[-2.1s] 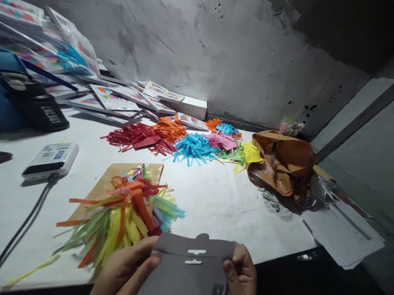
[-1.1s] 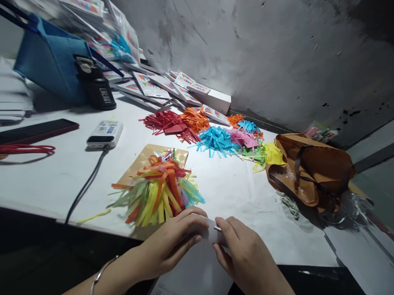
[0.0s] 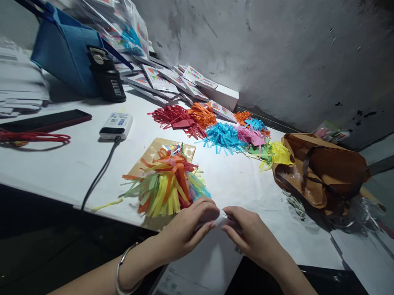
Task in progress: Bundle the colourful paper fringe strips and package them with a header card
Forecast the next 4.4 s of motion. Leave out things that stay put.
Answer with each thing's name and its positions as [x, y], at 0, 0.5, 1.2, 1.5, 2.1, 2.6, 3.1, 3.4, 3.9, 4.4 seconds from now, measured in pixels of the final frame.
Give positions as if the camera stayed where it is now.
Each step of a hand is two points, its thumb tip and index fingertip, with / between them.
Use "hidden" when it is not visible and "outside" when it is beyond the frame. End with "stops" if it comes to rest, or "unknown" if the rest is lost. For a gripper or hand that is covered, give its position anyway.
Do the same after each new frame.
right hand: [226, 226]/[220, 220] [228, 226]/[226, 226] [228, 227]/[231, 225] [224, 236]/[223, 233] [229, 228]/[230, 230] [229, 227]/[233, 228] [229, 230]/[233, 230] [228, 229]/[233, 229] [228, 230]/[233, 232] [229, 231]/[233, 233]

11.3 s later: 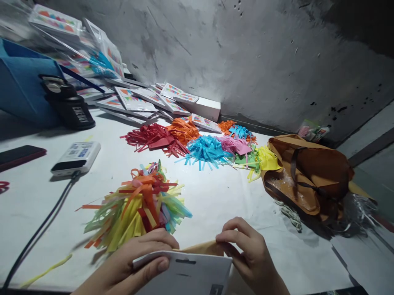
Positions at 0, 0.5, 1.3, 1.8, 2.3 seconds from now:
white printed packaging box with hang tab: hidden hidden [176, 275] [169, 285] [168, 286]
flat shiny gold packet: [206, 250] [207, 251] [208, 233] [207, 237] hidden
right hand: [223, 243]/[215, 242] [224, 242]/[220, 248] [224, 254]/[227, 255] [195, 263]/[191, 271] [193, 253]/[200, 236]

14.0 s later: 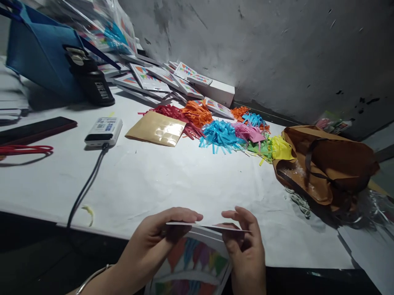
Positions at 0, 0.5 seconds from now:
left hand: [185, 228]/[196, 226] [179, 226]/[187, 226]

